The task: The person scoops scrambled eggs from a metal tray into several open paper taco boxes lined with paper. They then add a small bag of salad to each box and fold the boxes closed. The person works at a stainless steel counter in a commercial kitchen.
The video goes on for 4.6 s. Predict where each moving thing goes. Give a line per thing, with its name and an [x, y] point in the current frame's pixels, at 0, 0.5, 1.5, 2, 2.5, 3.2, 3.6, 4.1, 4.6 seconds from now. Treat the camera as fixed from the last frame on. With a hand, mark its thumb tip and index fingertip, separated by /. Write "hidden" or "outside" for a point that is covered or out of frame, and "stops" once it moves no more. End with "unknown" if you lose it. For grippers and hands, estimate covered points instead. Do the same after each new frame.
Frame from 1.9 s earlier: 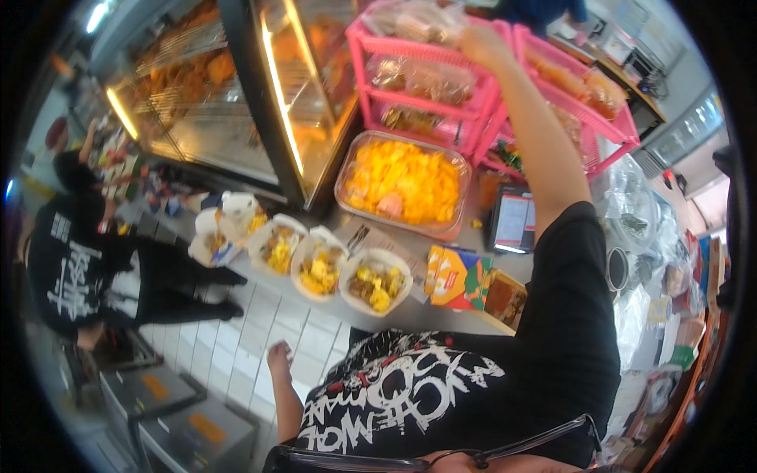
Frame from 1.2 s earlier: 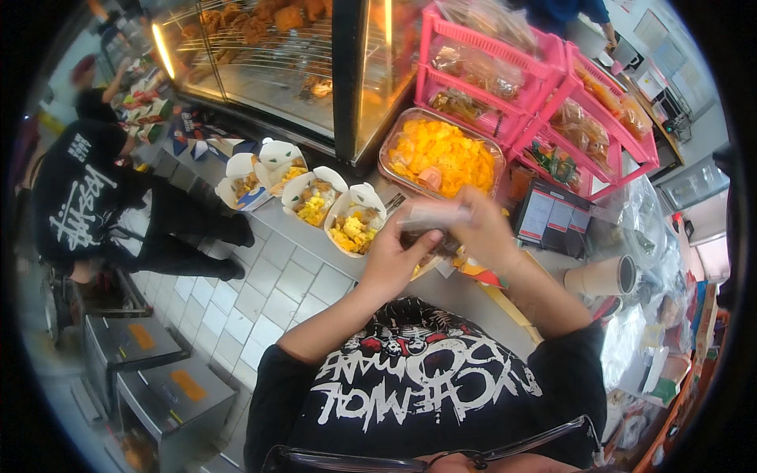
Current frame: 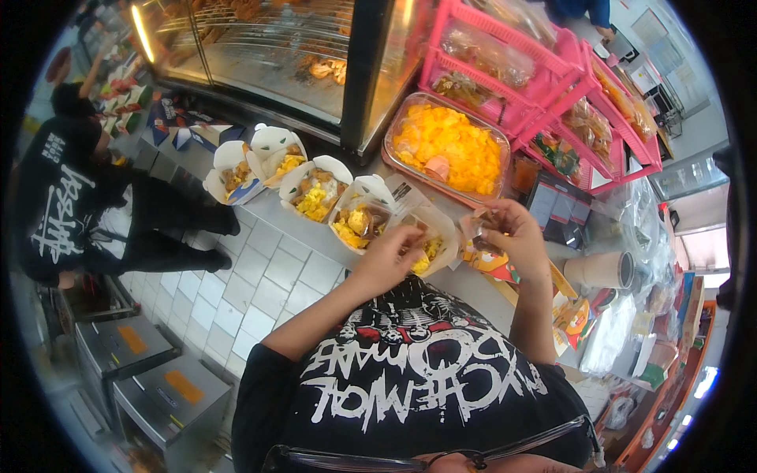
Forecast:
bunch of brown sauce packets: [480, 234] [321, 207] hidden hidden hidden hidden hidden hidden hidden
brown sauce packet: hidden hidden [537, 32] outside [268, 216] hidden hidden hidden hidden
small bag of greens: hidden hidden hidden hidden hidden hidden hidden [650, 243] [505, 273]
left hand: [419, 252]/[416, 238] [305, 206]/[297, 206] [248, 203]/[242, 193] [240, 216]/[232, 204] [258, 195]/[271, 191] [306, 175]/[300, 177] [284, 180]/[273, 179] [362, 172]/[351, 162] [523, 276]/[522, 242]
right hand: [480, 235]/[483, 206] [345, 202]/[352, 183] [539, 41]/[549, 46] [585, 1]/[586, 8] [398, 197]/[402, 166] [635, 235]/[635, 235] [608, 239]/[612, 234] [660, 244]/[665, 241] [531, 285]/[547, 279]

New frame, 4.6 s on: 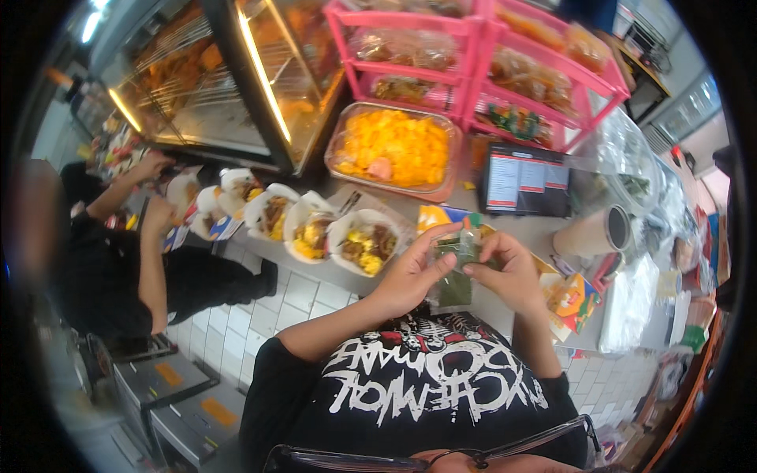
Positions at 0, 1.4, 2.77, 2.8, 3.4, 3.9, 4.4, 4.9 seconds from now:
small bag of greens: [457, 260] [361, 250] stops
small bag of greens: hidden hidden [653, 179] [655, 179] [605, 161] [545, 153] [437, 155] [383, 186]
left hand: [450, 260]/[451, 223] [242, 228]/[237, 225] [331, 275]/[320, 238] [327, 271]/[314, 234] [255, 208]/[236, 193] [213, 191]/[204, 176] [195, 218]/[189, 204] [196, 217]/[185, 200]
right hand: [473, 268]/[492, 259] [654, 183]/[657, 180] [664, 189]/[666, 181] [666, 186]/[668, 178] [628, 181]/[638, 167] [566, 166]/[572, 167] [446, 175]/[449, 168] [375, 187]/[379, 184]

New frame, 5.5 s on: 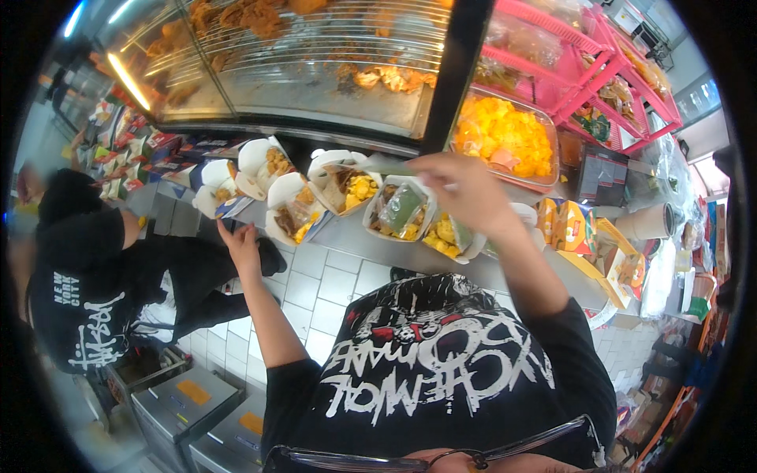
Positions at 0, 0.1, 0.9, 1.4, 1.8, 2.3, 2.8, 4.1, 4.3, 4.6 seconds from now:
colorful paper food box: [524, 227] [524, 227] [524, 227] [524, 227] [524, 227] [524, 227] [515, 261] [545, 276] stops
small bag of greens: [504, 244] [504, 244] [504, 244] [504, 244] [504, 244] [504, 244] [503, 262] hidden hidden hidden
small bag of greens: [392, 164] [353, 182] stops
small bag of greens: hidden hidden hidden hidden [414, 226] [298, 209] stops
left hand: [250, 230]/[223, 223] [268, 258]/[252, 252] [362, 305]/[349, 302] [327, 304]/[322, 303] [298, 250]/[276, 233] [285, 226]/[262, 218] [472, 283]/[462, 254] [508, 299]/[519, 282] [507, 285]/[524, 265] [523, 278]/[531, 254]
right hand: [430, 186]/[420, 167] [434, 199]/[423, 175] [661, 182]/[661, 179] [697, 194]/[698, 189] [463, 236]/[459, 224] [491, 279]/[505, 261] [501, 309]/[527, 279] [529, 288]/[543, 269] [511, 301]/[522, 271] [526, 298]/[534, 282]

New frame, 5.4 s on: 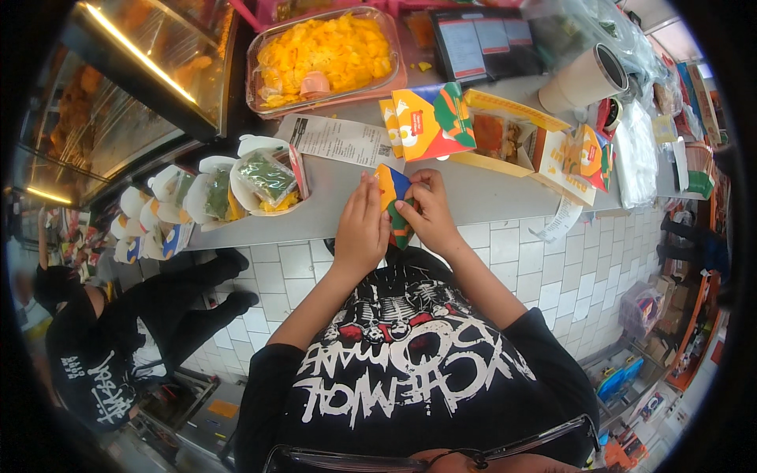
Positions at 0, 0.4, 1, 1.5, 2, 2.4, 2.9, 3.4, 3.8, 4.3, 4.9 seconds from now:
colorful paper food box: [394, 203] [392, 204] [392, 210] [403, 200] [466, 190] stops
colorful paper food box: [267, 177] [267, 177] [267, 177] [267, 177] [282, 180] [295, 171] [308, 186] [316, 197] stops
small bag of greens: [266, 175] [266, 175] [266, 175] [266, 175] [282, 177] [292, 170] hidden hidden hidden hidden hidden
left hand: [384, 213]/[373, 178] [385, 215]/[376, 182] [388, 182]/[379, 174] [382, 198]/[371, 176] [303, 224]/[275, 203] [305, 209]/[286, 177] [298, 189]/[291, 181] [317, 204]/[304, 170] stops
right hand: [398, 205]/[409, 202] [396, 206]/[406, 200] [396, 195]/[403, 193] [410, 192]/[420, 181] [433, 217]/[484, 195] [319, 212]/[312, 173] [318, 195]/[336, 147] [329, 196]/[335, 188] stops

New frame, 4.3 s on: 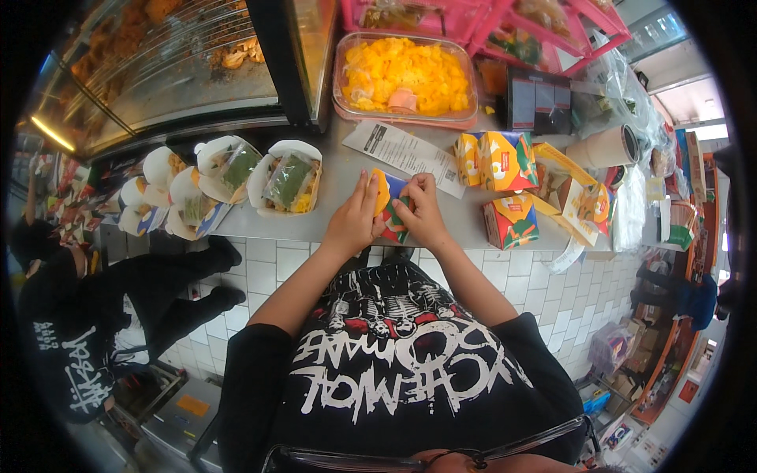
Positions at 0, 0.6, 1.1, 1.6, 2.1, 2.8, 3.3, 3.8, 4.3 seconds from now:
colorful paper food box: [389, 206] [387, 206] [388, 207] [384, 215] [385, 222] [386, 221] [389, 222] [394, 216] [448, 230]
left hand: [379, 215]/[372, 174] [380, 210]/[379, 175] [378, 203]/[382, 175] [380, 178]/[378, 173] [378, 187]/[375, 184] [382, 183]/[384, 185] [386, 186]/[380, 184] [383, 192]/[377, 184] [330, 204]/[329, 184]
right hand: [394, 204]/[402, 199] [392, 204]/[401, 198] [394, 207]/[402, 199] [386, 206]/[393, 200] [385, 212]/[395, 208] [391, 214]/[401, 210] [392, 210]/[401, 206] [395, 198]/[407, 185] [440, 255]/[458, 210]

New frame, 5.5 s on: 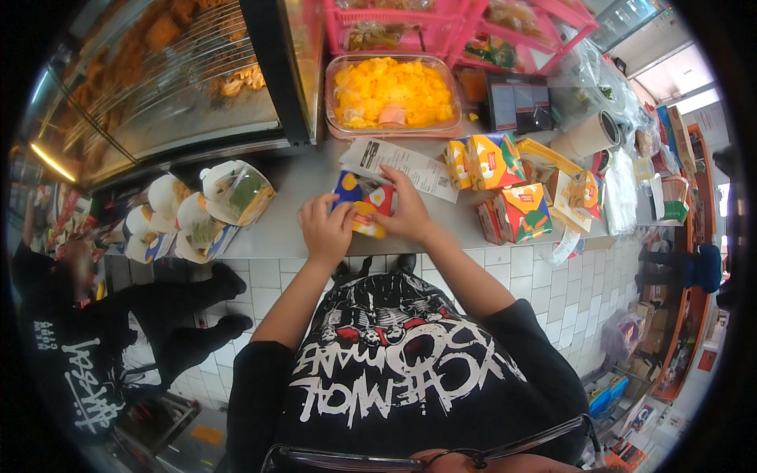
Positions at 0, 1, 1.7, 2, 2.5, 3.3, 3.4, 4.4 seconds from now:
colorful paper food box: [363, 202] [365, 218] [364, 224] [363, 224] [364, 225] [370, 226] [369, 226] [514, 151]
colorful paper food box: [239, 192] [239, 192] [239, 192] [239, 192] [239, 192] [239, 192] [239, 192] [329, 218]
small bag of greens: [245, 192] [245, 192] [245, 192] [245, 192] [245, 192] [245, 192] [245, 192] [340, 221]
left hand: [352, 214]/[349, 198] [360, 223]/[355, 196] [363, 196]/[357, 192] [366, 197]/[362, 194] [365, 197]/[360, 197] [336, 203]/[330, 196] [329, 205]/[321, 196] [345, 248]/[299, 227]
right hand: [372, 212]/[386, 168] [370, 212]/[377, 207] [369, 215]/[377, 211] [369, 213]/[374, 208] [365, 216]/[373, 211] [382, 245]/[370, 199] [381, 248]/[364, 200] [385, 239]/[387, 203]

